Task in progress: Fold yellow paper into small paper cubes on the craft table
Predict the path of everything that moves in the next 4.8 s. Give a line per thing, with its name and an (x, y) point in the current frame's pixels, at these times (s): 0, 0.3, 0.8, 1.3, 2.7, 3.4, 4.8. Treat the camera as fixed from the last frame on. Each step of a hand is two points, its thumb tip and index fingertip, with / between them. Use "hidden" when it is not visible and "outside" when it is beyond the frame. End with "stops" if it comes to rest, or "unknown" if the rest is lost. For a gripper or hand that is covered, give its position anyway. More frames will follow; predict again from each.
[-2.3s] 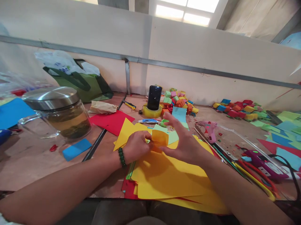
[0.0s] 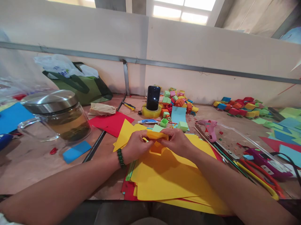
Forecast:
small yellow folded paper box: (156, 137) (153, 133) (155, 134) (155, 134) (150, 137) (154, 138) (154, 144)
left hand: (154, 139)/(158, 139) (150, 133)/(155, 131) (149, 136)/(155, 137) (149, 136)/(152, 137) (148, 138)/(148, 140) (152, 137)/(156, 137) (157, 143)/(152, 147)
right hand: (159, 138)/(158, 139) (158, 137)/(159, 134) (160, 138)/(157, 138) (159, 134)/(157, 137) (155, 139)/(154, 141) (158, 133)/(157, 132) (158, 135)/(159, 139)

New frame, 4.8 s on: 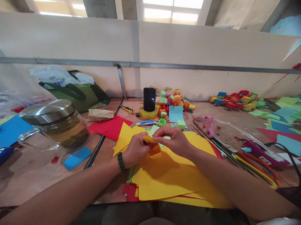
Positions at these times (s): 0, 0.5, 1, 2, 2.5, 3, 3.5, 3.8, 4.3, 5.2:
small yellow folded paper box: (152, 144) (155, 139) (156, 150) (156, 142) (156, 147) (154, 144) (155, 145) (155, 144) (156, 144) (153, 144)
left hand: (155, 143)/(151, 148) (154, 143)/(154, 147) (155, 148)/(155, 154) (155, 139)/(157, 142) (154, 142)/(159, 143) (152, 137)/(156, 132) (163, 156)/(163, 139) (161, 155)/(162, 137) (159, 155)/(161, 134) (154, 147)/(159, 145)
right hand: (155, 136)/(156, 139) (156, 138)/(159, 141) (153, 141)/(155, 143) (157, 139)/(156, 140) (152, 145)/(158, 141) (152, 140)/(157, 140) (159, 140)/(156, 142) (158, 141)/(157, 142) (160, 141)/(159, 142) (158, 140)/(159, 143)

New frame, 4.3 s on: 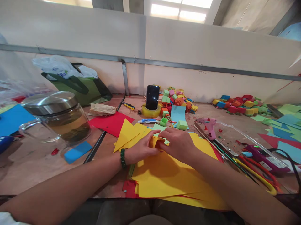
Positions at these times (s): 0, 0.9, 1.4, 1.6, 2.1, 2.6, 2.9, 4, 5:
left hand: (161, 153)/(163, 132) (156, 145)/(160, 144) (155, 140)/(159, 143) (154, 140)/(159, 142) (154, 135)/(159, 132) (153, 137)/(159, 133) (157, 140)/(161, 135) (164, 153)/(167, 134) (163, 148)/(164, 131)
right hand: (162, 140)/(161, 140) (159, 139)/(160, 141) (160, 136)/(160, 141) (159, 142)/(159, 142) (163, 136)/(161, 138) (161, 136)/(159, 136) (163, 135)/(163, 138) (160, 140)/(155, 143) (165, 139)/(160, 140)

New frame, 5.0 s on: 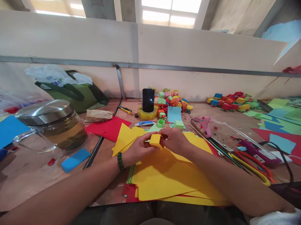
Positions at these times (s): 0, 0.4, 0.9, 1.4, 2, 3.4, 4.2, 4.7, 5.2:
small yellow folded paper box: (156, 141) (155, 143) (155, 139) (156, 140) (160, 137) (191, 143) stops
creased yellow paper square: (124, 137) (124, 137) (124, 137) (124, 137) (124, 137) (124, 137) (129, 143) (162, 143) (190, 148)
left hand: (161, 150)/(162, 133) (161, 150)/(162, 138) (159, 146)/(160, 134) (160, 146)/(158, 131) (156, 137)/(157, 130) (133, 122)/(135, 122) (135, 133)/(129, 121) (145, 117)/(139, 109) (161, 135)/(156, 118)
right hand: (163, 140)/(158, 142) (162, 139)/(160, 145) (161, 141)/(161, 143) (157, 135)/(157, 138) (161, 132)/(161, 136) (182, 125)/(182, 129) (156, 147)/(157, 146) (154, 135)/(152, 122) (159, 127)/(163, 116)

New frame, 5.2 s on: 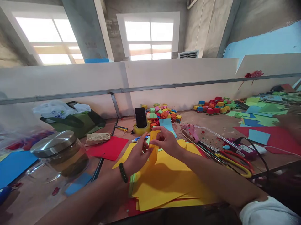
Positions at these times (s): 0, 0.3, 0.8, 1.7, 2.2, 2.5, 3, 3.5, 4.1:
creased yellow paper square: (151, 152) (147, 158) (147, 168) (143, 157) (138, 164) (139, 164) (141, 166) stops
left hand: (153, 147)/(148, 133) (141, 151)/(145, 147) (145, 180)/(143, 172) (142, 162)/(139, 168) (146, 161)/(143, 166) (147, 163)/(138, 170) (146, 163)/(142, 171) (145, 164)/(141, 173) (146, 164)/(146, 168)
right hand: (149, 141)/(152, 131) (155, 142)/(154, 138) (172, 162)/(159, 159) (155, 160)/(158, 151) (148, 161)/(155, 161) (147, 159)/(153, 163) (148, 161)/(153, 165) stops

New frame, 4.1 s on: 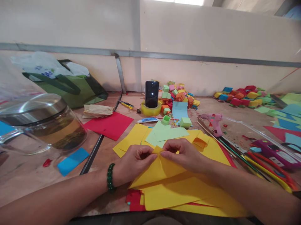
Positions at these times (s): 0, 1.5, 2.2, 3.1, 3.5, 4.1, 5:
creased yellow paper square: (158, 166) (165, 174) (171, 172) (166, 172) (164, 170) (162, 163) (158, 172)
left hand: (155, 153)/(154, 156) (158, 186)/(155, 178) (156, 191)/(156, 179) (135, 188)/(141, 176) (141, 166)/(139, 159) (153, 140)/(155, 132) (153, 139)/(149, 128)
right hand: (160, 151)/(166, 158) (171, 179)/(176, 181) unknown

